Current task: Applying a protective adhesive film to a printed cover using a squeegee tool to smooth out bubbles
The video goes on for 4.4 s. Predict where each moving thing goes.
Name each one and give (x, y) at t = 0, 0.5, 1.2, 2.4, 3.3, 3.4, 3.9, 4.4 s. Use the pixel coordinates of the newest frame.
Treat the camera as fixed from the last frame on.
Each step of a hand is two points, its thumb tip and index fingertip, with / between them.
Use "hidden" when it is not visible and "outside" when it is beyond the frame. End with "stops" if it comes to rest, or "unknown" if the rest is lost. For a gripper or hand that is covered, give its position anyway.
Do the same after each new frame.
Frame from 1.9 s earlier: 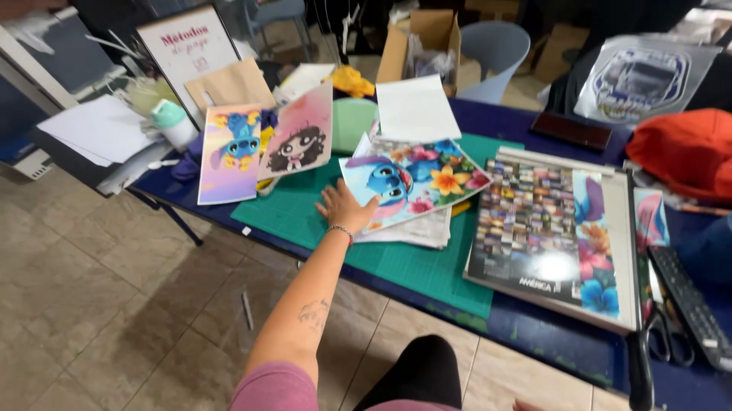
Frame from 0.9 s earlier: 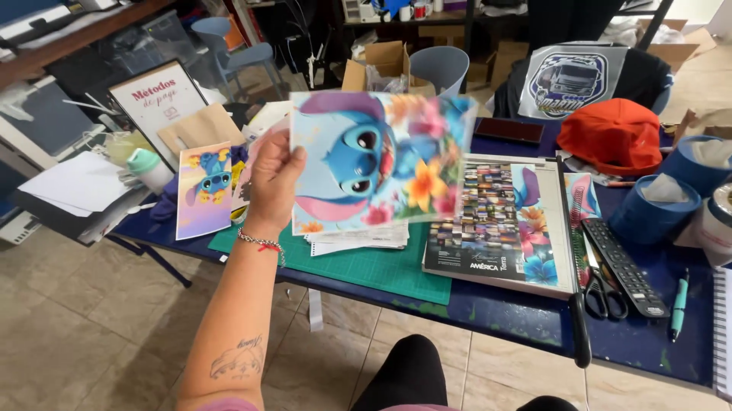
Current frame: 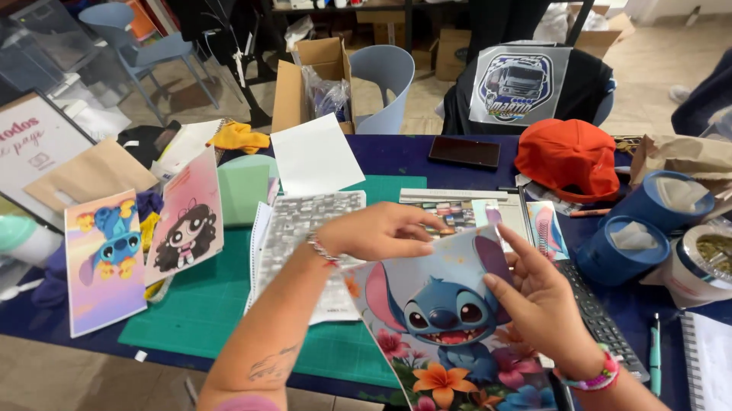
glossy Stitch print with flowers: (452, 329) (533, 232) (487, 170) (123, 113) (129, 149) (131, 147) (124, 152) (138, 160)
left hand: (427, 254)/(444, 233) (529, 150)/(560, 108) (450, 204)/(481, 81) (88, 159)/(102, 74) (66, 181)/(93, 101) (67, 184)/(90, 102) (58, 201)/(68, 109) (56, 201)/(87, 125)
right hand: (489, 280)/(499, 226) (563, 167)/(593, 128) (470, 177)/(516, 160) (133, 144)/(96, 126) (163, 182)/(124, 171) (159, 187)/(127, 175) (157, 194)/(115, 190) (169, 204)/(131, 202)

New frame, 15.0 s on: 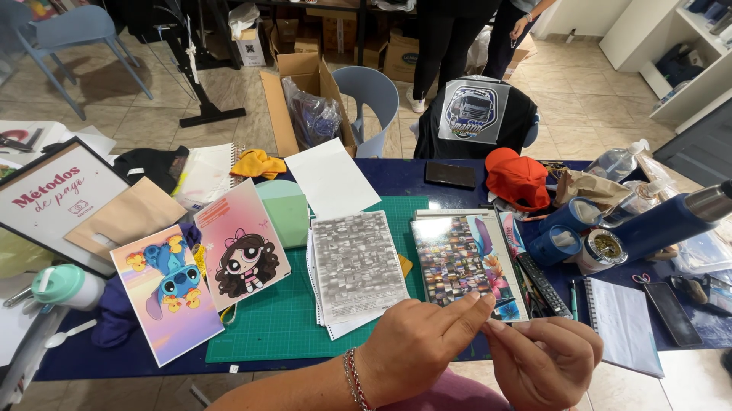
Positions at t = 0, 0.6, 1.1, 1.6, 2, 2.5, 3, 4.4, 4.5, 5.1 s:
glossy Stitch print with flowers: (495, 308) (484, 321) (475, 330) (461, 336) (459, 332) (460, 326) (461, 332) (462, 311) (462, 310) (450, 301)
left hand: (466, 323)/(493, 297) (460, 327)/(487, 300) (482, 324)/(494, 305) (477, 310)/(476, 319) (472, 303)/(469, 314) (472, 292)/(468, 298) (469, 303)/(482, 298) (456, 303)/(471, 269) (454, 300)/(468, 265) (454, 285)/(465, 254)
right hand: (488, 312)/(496, 323) (488, 317)/(491, 319) (493, 310)/(488, 320) (487, 314)/(485, 319) (496, 319)/(490, 321) (501, 320)/(500, 320) (505, 320)/(510, 321) (512, 279)/(530, 282) (502, 280)/(538, 276) (466, 296)/(459, 287)

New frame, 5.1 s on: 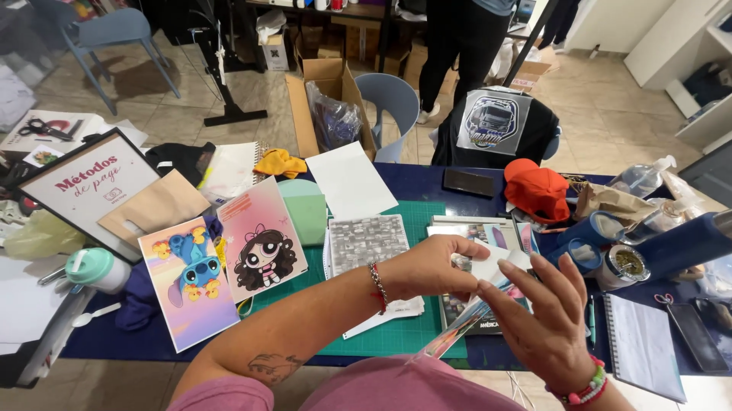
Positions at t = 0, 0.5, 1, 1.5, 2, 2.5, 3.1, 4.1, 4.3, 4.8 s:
glossy Stitch print with flowers: (475, 303) (473, 306) (465, 320) (470, 324) (484, 312) (498, 335) (515, 345) (532, 342) (534, 346) (520, 297)
left hand: (479, 287)/(489, 258) (481, 292)/(497, 254) (461, 293)/(487, 275) (463, 303)/(495, 268) (445, 290)/(477, 269) (467, 298)/(495, 293) (494, 373)/(516, 297) (500, 333)/(472, 344) (500, 306)/(498, 304) (479, 259)/(499, 243)
right hand: (491, 297)/(485, 288) (492, 301)/(497, 297) (488, 313)/(493, 310) (502, 316)/(507, 311) (533, 318)/(544, 320) (542, 338)/(552, 333) (566, 304)/(599, 314) (614, 272)/(619, 295) (638, 282)/(638, 308) (653, 272)/outside

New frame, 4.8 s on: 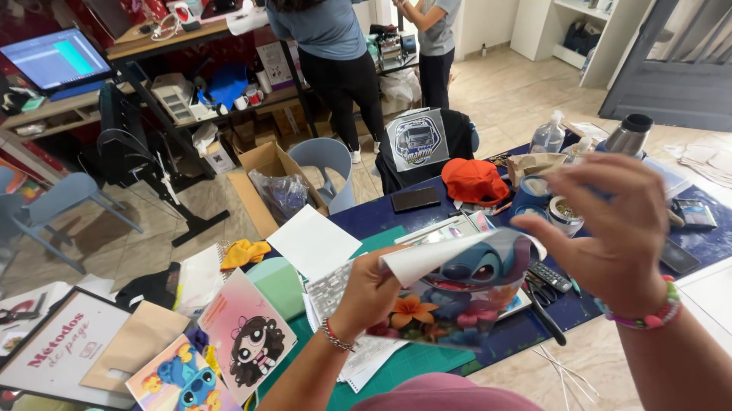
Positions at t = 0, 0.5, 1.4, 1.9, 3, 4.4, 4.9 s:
glossy Stitch print with flowers: (455, 288) (482, 256) (459, 269) (453, 268) stops
left hand: (410, 270)/(419, 249) (438, 253)/(441, 256) (422, 269)/(422, 271) (415, 269)/(413, 270) (416, 268)/(410, 271) (418, 278)/(414, 280) (417, 277)/(413, 278)
right hand: (511, 226)/(549, 181) (511, 230)/(502, 217) (464, 241)/(466, 241) (464, 244)/(464, 240) (471, 249)/(474, 243) (472, 243)/(473, 229) (475, 236)/(476, 235)

